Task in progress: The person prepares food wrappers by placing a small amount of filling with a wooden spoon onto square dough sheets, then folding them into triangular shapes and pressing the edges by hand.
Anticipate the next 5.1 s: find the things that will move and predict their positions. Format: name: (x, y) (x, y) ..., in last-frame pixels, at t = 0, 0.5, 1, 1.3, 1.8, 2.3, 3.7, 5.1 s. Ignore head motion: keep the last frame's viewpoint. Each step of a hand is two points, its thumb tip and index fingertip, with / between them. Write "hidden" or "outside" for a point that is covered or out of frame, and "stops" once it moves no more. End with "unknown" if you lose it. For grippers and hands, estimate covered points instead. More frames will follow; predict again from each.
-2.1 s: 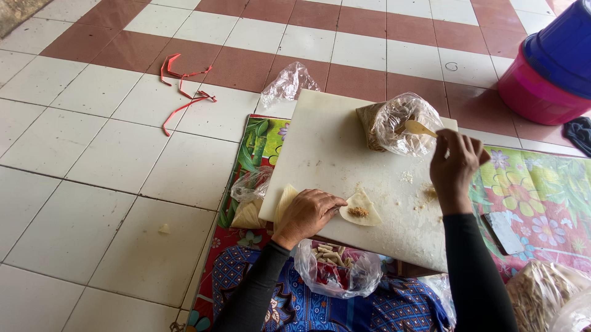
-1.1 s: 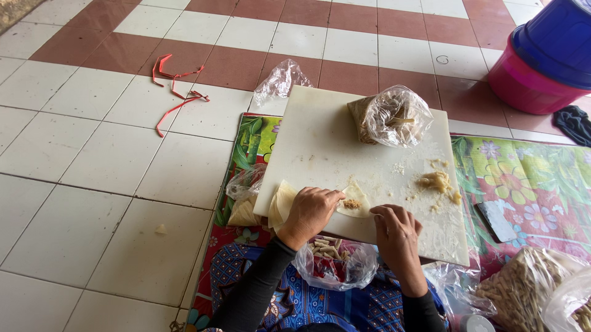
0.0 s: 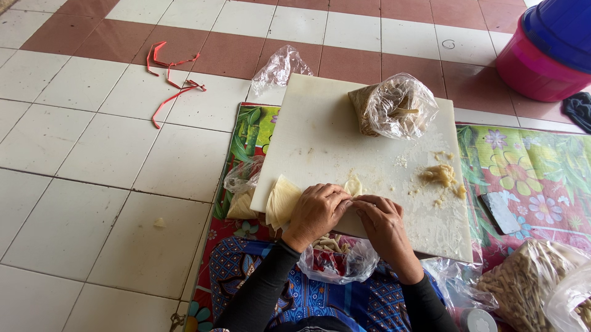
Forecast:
left hand: (349, 204)/(346, 196) (347, 205)/(347, 198) (350, 206)/(347, 199) (345, 207)/(346, 203) (348, 195)/(346, 190) (345, 200)/(347, 194) (348, 189)/(344, 184) (345, 187)/(347, 182)
right hand: (359, 212)/(353, 203) (359, 215)/(353, 204) (358, 216)/(355, 204) (360, 208)/(357, 202) (359, 200)/(359, 193) (356, 204)/(356, 200) (353, 199)/(355, 196) (357, 189)/(357, 185)

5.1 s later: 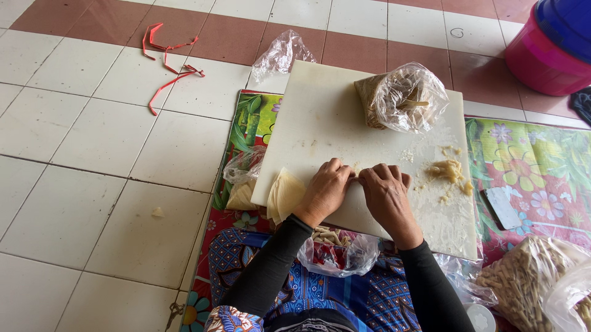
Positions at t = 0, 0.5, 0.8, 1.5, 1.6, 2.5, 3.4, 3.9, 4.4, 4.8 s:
triangular dough wrapper: (356, 173) (351, 166) (350, 167) (356, 172) (357, 169) (331, 251) hidden hidden hidden hidden
triangular dough wrapper: hidden hidden hidden hidden hidden hidden (305, 197) (326, 189) (356, 195) (358, 197)
left hand: (349, 179)/(351, 174) (342, 170)/(348, 160) (341, 170)/(346, 157) (343, 172)/(348, 162) (342, 173)/(349, 163) (304, 135)/(309, 127) (305, 182)/(298, 176) (335, 178)/(333, 173) (344, 194)/(341, 190) (345, 194)/(343, 190)
right hand: (361, 181)/(361, 177) (367, 181)/(361, 160) (371, 194)/(361, 167) (373, 179)/(367, 162) (364, 178)/(360, 165) (334, 267)/(331, 251) (342, 276)/(338, 265) (349, 278)/(346, 266) (399, 269)/(397, 256) (447, 196)/(437, 174)

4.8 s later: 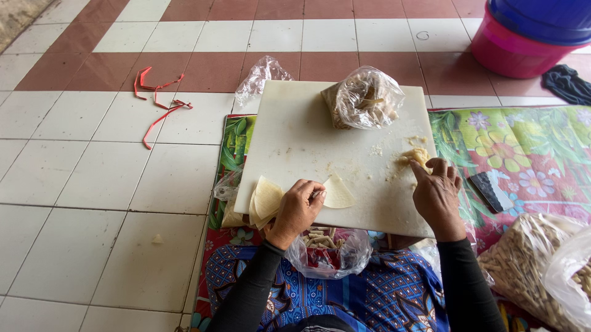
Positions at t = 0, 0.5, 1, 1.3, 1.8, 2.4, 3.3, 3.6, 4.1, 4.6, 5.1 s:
wooden spoon: (373, 101) (373, 101) (373, 101) (373, 101) (373, 101) (377, 105) (386, 104) (390, 122) (354, 194) (342, 198) (375, 161)
right hand: (424, 182)/(411, 162) (389, 178)/(372, 174) (358, 194)/(334, 173) (365, 200)/(341, 184) (389, 109)/(394, 96) (399, 104)/(398, 102) (412, 107)/(409, 105) (420, 129)/(417, 127) (382, 197)/(379, 194) (371, 201)/(369, 196) (403, 171)/(402, 172)

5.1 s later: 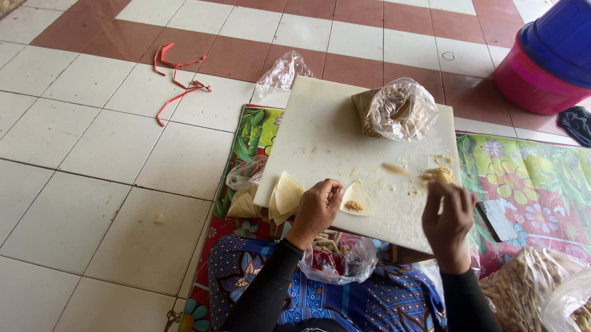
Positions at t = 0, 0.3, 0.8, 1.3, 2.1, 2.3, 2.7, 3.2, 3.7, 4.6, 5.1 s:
wooden spoon: (406, 172) (418, 117) (405, 111) hidden hidden hidden hidden hidden hidden hidden hidden
left hand: (342, 189)/(340, 187) (342, 190)/(341, 189) (342, 189)/(342, 188) (344, 195)/(344, 190) (349, 203)/(350, 191) (348, 204)/(350, 195) (347, 211)/(350, 203) (353, 213)/(350, 202) (348, 215)/(351, 203) (347, 197)/(348, 192) (346, 197)/(349, 193)
right hand: (432, 187)/(432, 187) (433, 119)/(432, 120) (427, 135)/(437, 117) (382, 228)/(385, 215) (363, 212)/(358, 203) (362, 213)/(356, 203) (362, 217)/(355, 204) (364, 211)/(356, 202) (361, 213)/(355, 203) (360, 203)/(357, 199) (358, 202)/(356, 198)

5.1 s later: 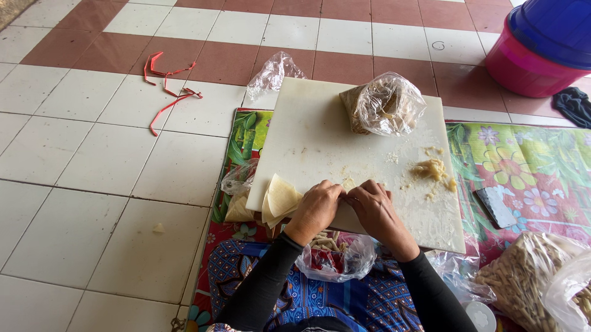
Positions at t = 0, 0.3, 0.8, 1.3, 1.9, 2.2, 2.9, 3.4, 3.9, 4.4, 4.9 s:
triangular dough wrapper: (346, 188) (346, 188) (346, 188) (344, 187) (347, 185) (346, 184) (344, 177) (349, 178) (344, 173) (353, 231) (327, 250)
left hand: (337, 196)/(340, 192) (334, 196)/(335, 192) (340, 194)/(340, 189) (336, 193)/(340, 190) (338, 192)/(341, 186) (340, 190)/(340, 187) (331, 190)/(341, 177) (332, 188)/(338, 175) (337, 186)/(333, 168) (349, 239)/(350, 221) (264, 212)/(266, 198)
right hand: (349, 201)/(347, 197) (346, 205)/(347, 196) (348, 199)/(348, 194) (348, 198)/(346, 191) (350, 194)/(348, 189) (352, 194)/(350, 191) (360, 194)/(352, 171) (371, 186)/(354, 172) (355, 175)/(350, 170) (361, 241)/(360, 232) (335, 260)/(331, 244)

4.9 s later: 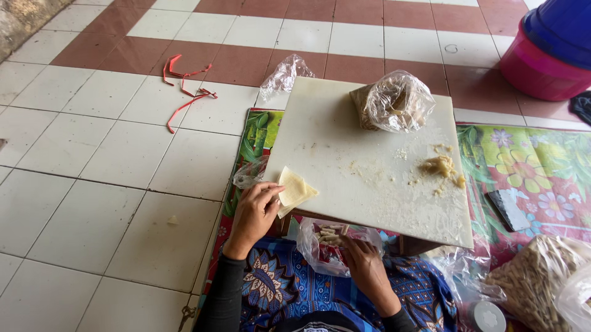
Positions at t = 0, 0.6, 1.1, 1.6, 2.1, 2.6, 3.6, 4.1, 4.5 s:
triangular dough wrapper: (292, 187) (325, 156) (353, 177) (355, 179) (358, 176) (335, 190) (343, 196) (347, 189) (343, 182)
left hand: (277, 200)/(280, 186) (323, 149)/(322, 143) (352, 191)/(356, 185) (348, 192)/(356, 185) (349, 183)/(347, 179) (321, 186)/(322, 180) (334, 202)/(326, 188) (335, 198)/(331, 187) (337, 200)/(340, 193)
right hand: (345, 250)/(341, 234) (353, 278)/(350, 264) (372, 271)/(370, 259) (385, 186)/(366, 168) (370, 184)/(366, 170) (360, 175)/(360, 170) (361, 199)/(356, 189) (359, 196)/(358, 179) (356, 178)/(357, 172)

